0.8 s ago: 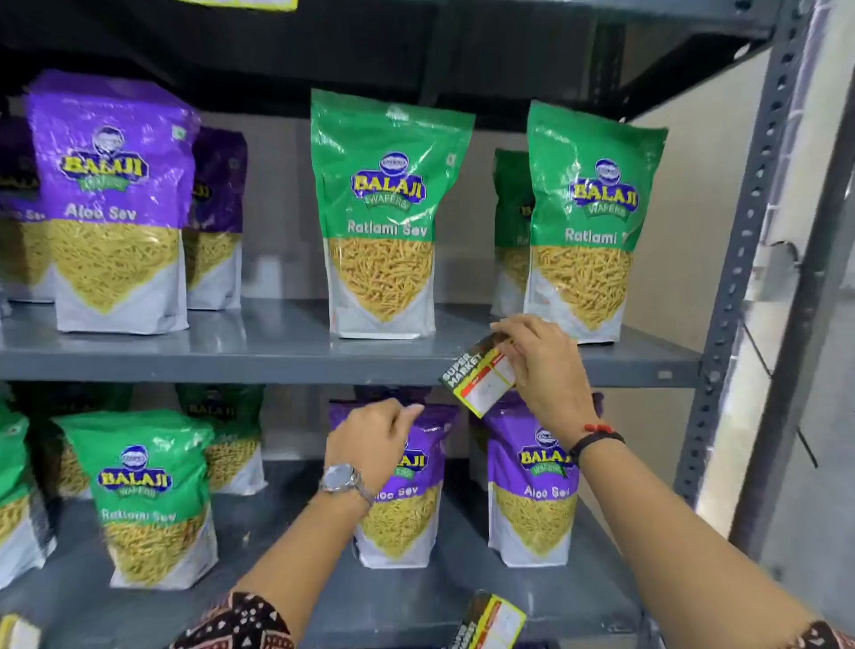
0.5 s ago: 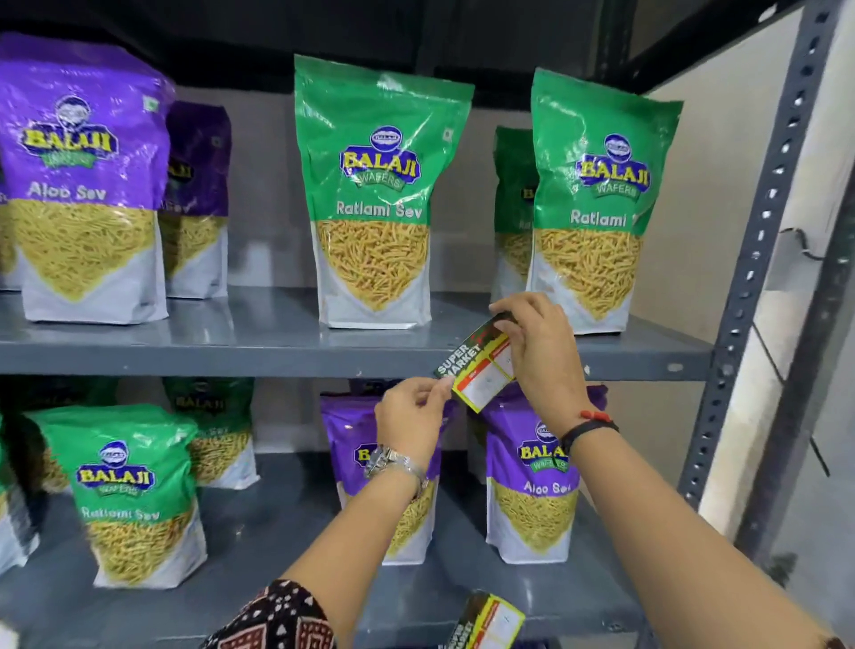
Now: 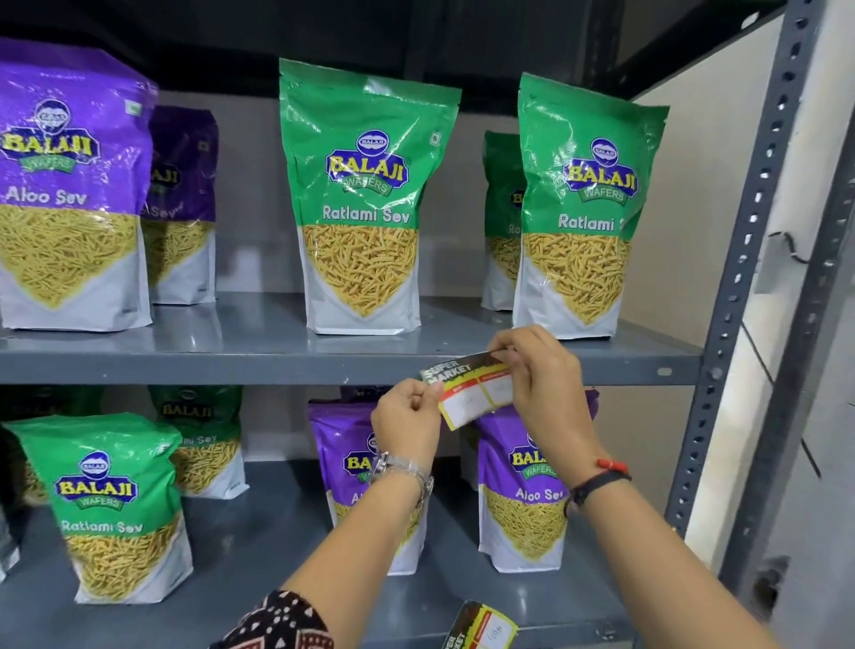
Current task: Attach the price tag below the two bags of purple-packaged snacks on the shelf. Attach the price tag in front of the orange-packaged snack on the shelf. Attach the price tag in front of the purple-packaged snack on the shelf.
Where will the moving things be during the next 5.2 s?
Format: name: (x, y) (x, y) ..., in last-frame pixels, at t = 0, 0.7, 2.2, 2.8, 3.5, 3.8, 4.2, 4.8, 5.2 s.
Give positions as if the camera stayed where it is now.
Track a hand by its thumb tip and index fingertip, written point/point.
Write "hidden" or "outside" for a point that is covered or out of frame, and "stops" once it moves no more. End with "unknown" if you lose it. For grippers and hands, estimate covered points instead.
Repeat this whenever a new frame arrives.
yellow supermarket price tag: (470, 388) (471, 394) (473, 359) (473, 359) (473, 359) (473, 359) (473, 359) hidden hidden
yellow supermarket price tag: (481, 630) (481, 630) (466, 642) outside outside outside outside outside hidden
left hand: (439, 378)/(441, 401) (427, 362)/(432, 369) (434, 627)/(433, 602) (438, 645)/(444, 645) (436, 635)/(432, 644) (435, 635)/(434, 605) (425, 638)/(431, 600) outside outside
right hand: (517, 355)/(493, 350) (509, 361)/(509, 368) (475, 605)/(463, 600) outside/(498, 644) (509, 643)/(499, 640) (504, 636)/(505, 621) (510, 629)/(500, 613) outside/(265, 622) outside

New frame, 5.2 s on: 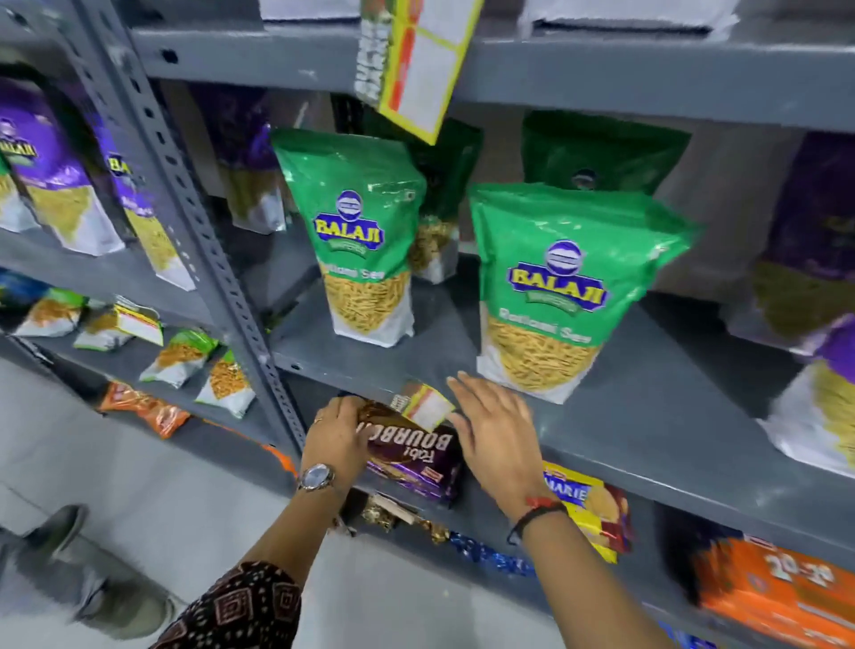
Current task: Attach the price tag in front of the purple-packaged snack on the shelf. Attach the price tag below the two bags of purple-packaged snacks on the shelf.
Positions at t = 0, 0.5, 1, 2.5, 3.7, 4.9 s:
yellow supermarket price tag: (422, 404) (406, 407) (401, 421) (386, 411) hidden hidden
yellow supermarket price tag: (417, 56) (417, 56) (417, 56) (417, 56) (407, 94) (408, 105)
left hand: (370, 431)/(359, 408) (393, 414)/(379, 404) (378, 393)/(378, 397) (391, 310)/(390, 296) (354, 42)/(351, 30) (364, 33)/(369, 41)
right hand: (454, 412)/(451, 385) (428, 391)/(414, 383) (441, 419)/(433, 420) (454, 333)/(454, 324) (476, 56)/(462, 61) (477, 32)/(489, 12)

